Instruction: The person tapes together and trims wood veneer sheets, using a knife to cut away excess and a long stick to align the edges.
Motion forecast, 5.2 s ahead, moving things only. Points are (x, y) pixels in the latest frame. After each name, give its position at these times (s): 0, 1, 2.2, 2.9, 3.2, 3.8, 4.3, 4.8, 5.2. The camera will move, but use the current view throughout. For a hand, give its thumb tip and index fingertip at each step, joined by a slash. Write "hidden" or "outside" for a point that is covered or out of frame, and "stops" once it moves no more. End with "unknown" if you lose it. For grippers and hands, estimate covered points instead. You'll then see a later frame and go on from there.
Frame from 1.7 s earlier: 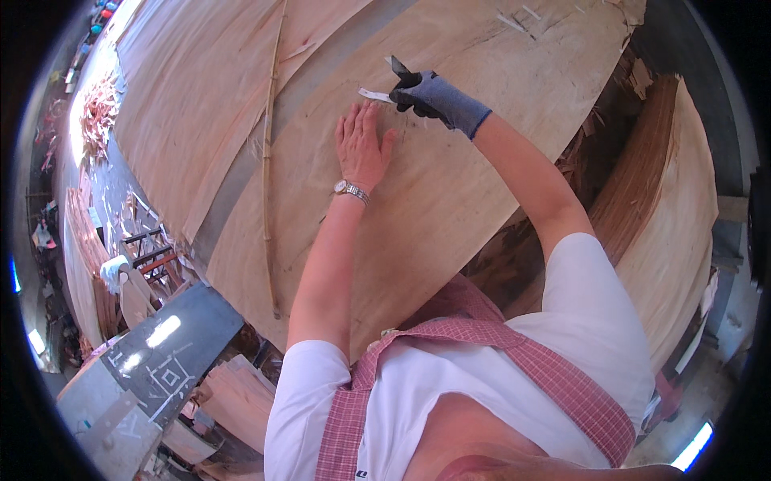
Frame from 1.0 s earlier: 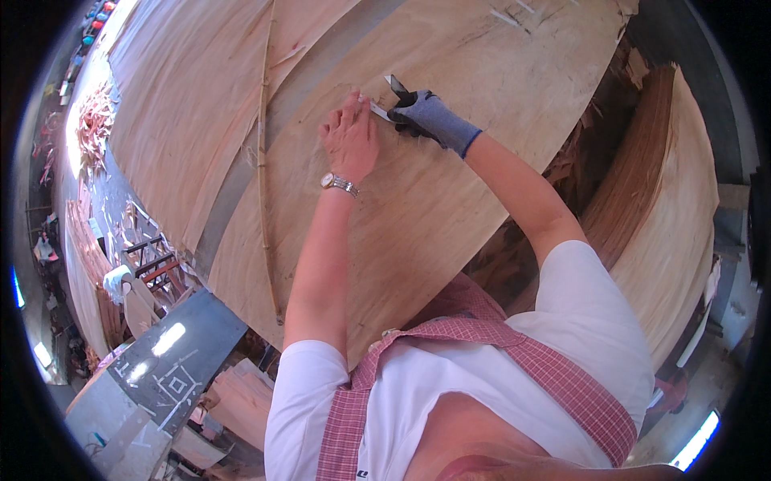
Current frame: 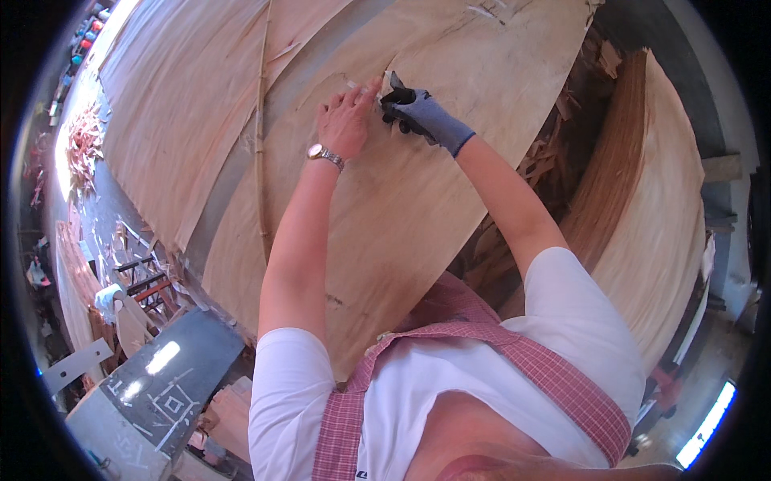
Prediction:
small knife: (394, 83) (399, 91) (352, 145) (337, 162) (373, 179) (269, 266) (329, 300) (354, 375) (366, 369)
long bamboo stick: (259, 138) (259, 138) (259, 138) (259, 138) (259, 138) (259, 129) (289, 144) hidden hidden
large pale taped veneer sheet: (470, 96) (470, 96) (470, 96) (470, 96) (470, 96) (470, 96) (382, 225) (389, 314) (437, 347)
white tape strip: hidden hidden (332, 176) (332, 190) (343, 188) (343, 188) (343, 188) (343, 188) hidden
left hand: (360, 117)/(376, 85) (373, 131)/(387, 105) (336, 214)/(306, 191) (333, 203)/(325, 184) (329, 206)/(317, 182) (243, 257)/(209, 235) (253, 250)/(235, 228) (251, 291)/(259, 261) (330, 373)/(346, 338)
right hand: (386, 105)/(383, 107) (391, 111)/(396, 109) (344, 171)/(343, 172) (333, 185)/(344, 174) (374, 192)/(385, 173) (268, 281)/(289, 255) (311, 308)/(323, 291) (350, 376)/(364, 372) (364, 373)/(373, 366)

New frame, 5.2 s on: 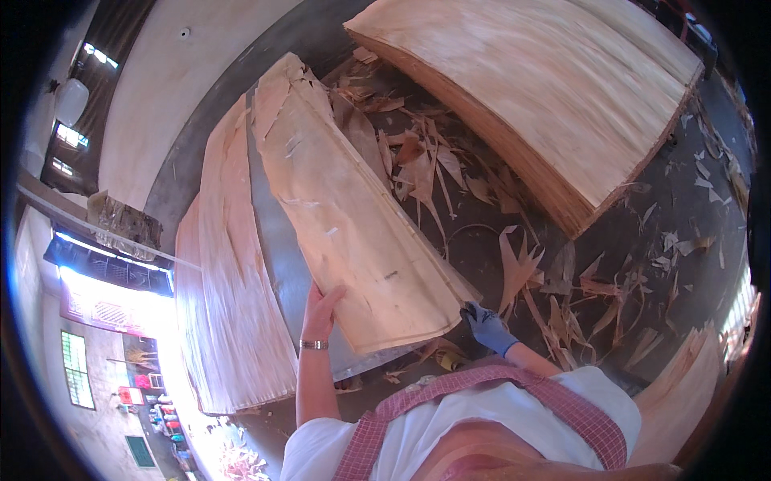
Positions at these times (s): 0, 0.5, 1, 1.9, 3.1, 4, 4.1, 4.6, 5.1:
small knife: (465, 311) (468, 300) (471, 297) (479, 299) hidden hidden hidden (327, 307) (308, 359)
large pale taped veneer sheet: (343, 216) (372, 183) (387, 159) (416, 158) (440, 190) (397, 164) (392, 154) (329, 168) (315, 231)
left hand: (343, 289)/(333, 269) (419, 227)/(411, 202) (454, 209)/(446, 186) (498, 208)/(493, 193) (449, 194)/(412, 192) (388, 164)/(378, 160) (374, 161)/(364, 157) (278, 210)/(277, 201) (270, 287)/(269, 278)
right hand: (465, 313)/(469, 305) (467, 303)/(470, 296) (470, 303)/(471, 291) (475, 300)/(475, 295) (488, 291)/(485, 298) (455, 257)/(454, 272) (440, 257)/(441, 273) (316, 313)/(328, 323) (302, 367)/(307, 367)

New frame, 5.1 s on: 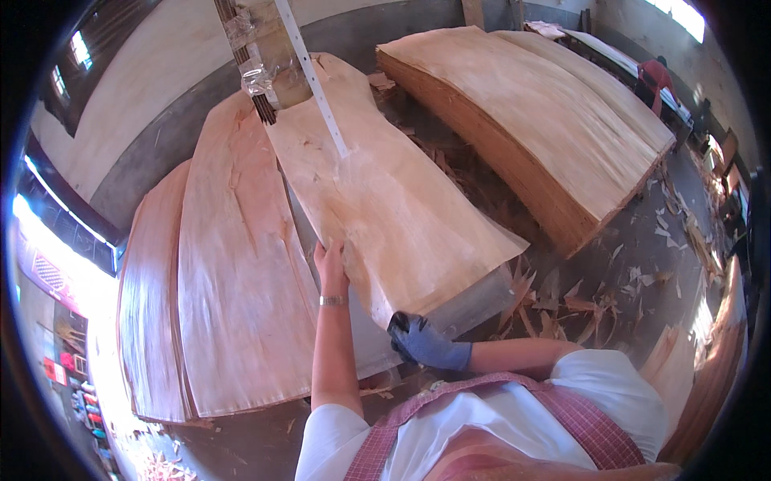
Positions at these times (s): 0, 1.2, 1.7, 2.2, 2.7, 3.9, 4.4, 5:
small knife: (398, 322) (457, 302) (469, 306) (475, 313) (472, 312) (386, 338) (378, 318) (375, 316)
large pale taped veneer sheet: (385, 198) (378, 224) (381, 230) (381, 233) (387, 225) (368, 244) (363, 245) (366, 240)
left hand: (341, 240)/(338, 231) (343, 320)/(344, 328) (347, 322)/(349, 329) (354, 324)/(355, 334) (386, 301)/(357, 300) (283, 360)/(284, 366) (284, 360)/(285, 366) (322, 350)/(302, 341)
right hand: (389, 333)/(393, 334) (465, 303)/(460, 283) (472, 310)/(469, 288) (482, 313)/(480, 292) (480, 315)/(479, 294) (388, 344)/(396, 329) (373, 327)/(380, 324) (377, 317)/(383, 316)

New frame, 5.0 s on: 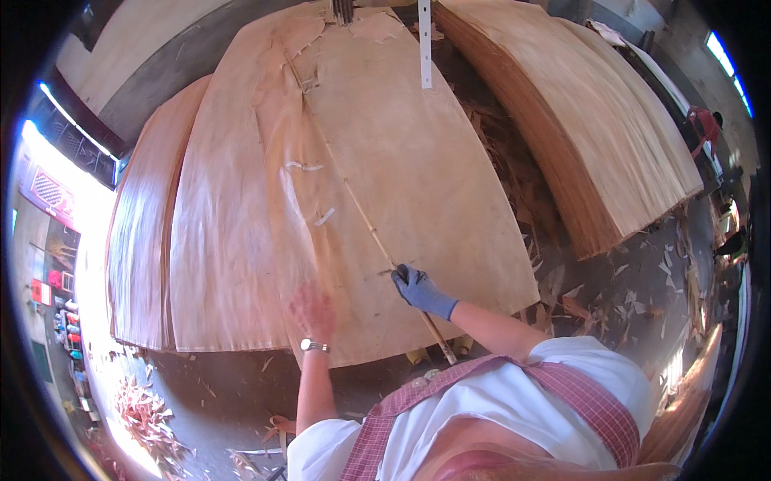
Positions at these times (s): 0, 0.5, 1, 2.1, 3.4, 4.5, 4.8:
small knife: (393, 272) (442, 264) (589, 250) (603, 414) (703, 284) (464, 27) outside
long bamboo stick: (365, 219) (400, 196) (551, 162) (615, 215) hidden hidden hidden
large pale taped veneer sheet: (398, 186) (381, 95) stops
short pinkish veneer sheet: hidden hidden hidden (616, 429) (682, 241) (391, 47) (373, 60)
left hand: (325, 298)/(305, 284) (350, 294)/(322, 276) (446, 291)/(422, 262) (537, 234)/(534, 223) (683, 188)/(683, 184) outside (343, 40)/(333, 50)
right hand: (395, 274)/(400, 273) (436, 269)/(441, 267) (590, 250)/(591, 246) (605, 414)/(606, 425) (702, 281)/(713, 281) (466, 30)/(462, 29) outside

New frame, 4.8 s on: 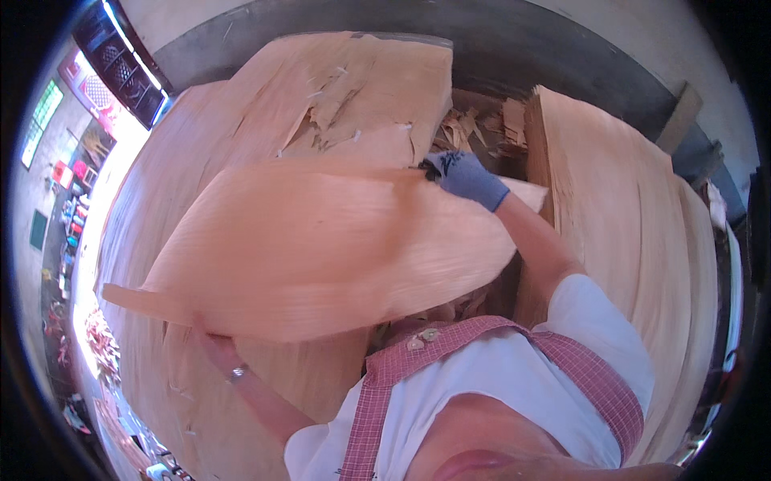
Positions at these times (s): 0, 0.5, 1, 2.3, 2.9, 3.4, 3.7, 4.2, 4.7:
small knife: (425, 167) (350, 75) (327, 62) (357, 65) (364, 61) (327, 93) (267, 211) (304, 195) (351, 150)
short pinkish veneer sheet: (325, 247) (337, 156) (345, 128) (351, 135) (365, 213) stops
left hand: (196, 315)/(198, 305) (290, 236)/(295, 234) (340, 173)/(342, 172) (342, 202)/(345, 201) (346, 113)/(323, 113) (282, 223)/(263, 238) (276, 229)/(262, 237) (277, 230)/(263, 236) (323, 185)/(302, 197)
right hand: (430, 175)/(431, 169) (362, 74)/(361, 74) (330, 60)/(324, 60) (361, 65)/(353, 59) (368, 58)/(360, 51) (325, 94)/(319, 94) (278, 205)/(273, 204) (318, 183)/(308, 186) (364, 140)/(349, 147)

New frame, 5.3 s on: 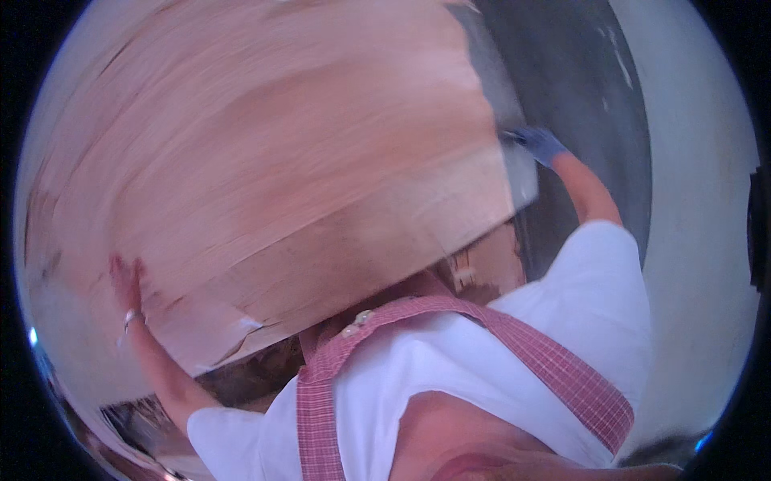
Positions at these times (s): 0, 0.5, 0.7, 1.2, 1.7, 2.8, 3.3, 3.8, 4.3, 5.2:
small knife: (507, 133) (123, 178) (88, 224) (128, 160) (215, 80) (398, 93) (409, 90) (413, 82) (396, 78) (578, 94)
narrow veneer strip: hidden hidden hidden hidden hidden (209, 72) (131, 128) (216, 256) (128, 387) (443, 293)
left hand: (138, 254)/(118, 245) (160, 235)/(135, 231) (146, 236)/(127, 226) (116, 211)/(89, 194) (185, 134)/(156, 107) (193, 88)/(185, 74) (114, 184)/(108, 177) (196, 270)/(190, 260) (232, 439)/(225, 440) (399, 284)/(389, 288)
right hand: (530, 144)/(522, 135) (134, 174)/(133, 167) (91, 215)/(90, 207) (133, 159)/(131, 153) (233, 76)/(231, 73) (410, 95)/(405, 82) (419, 90)/(413, 77) (421, 83)/(416, 71) (407, 79)/(405, 71) (578, 97)/(576, 90)

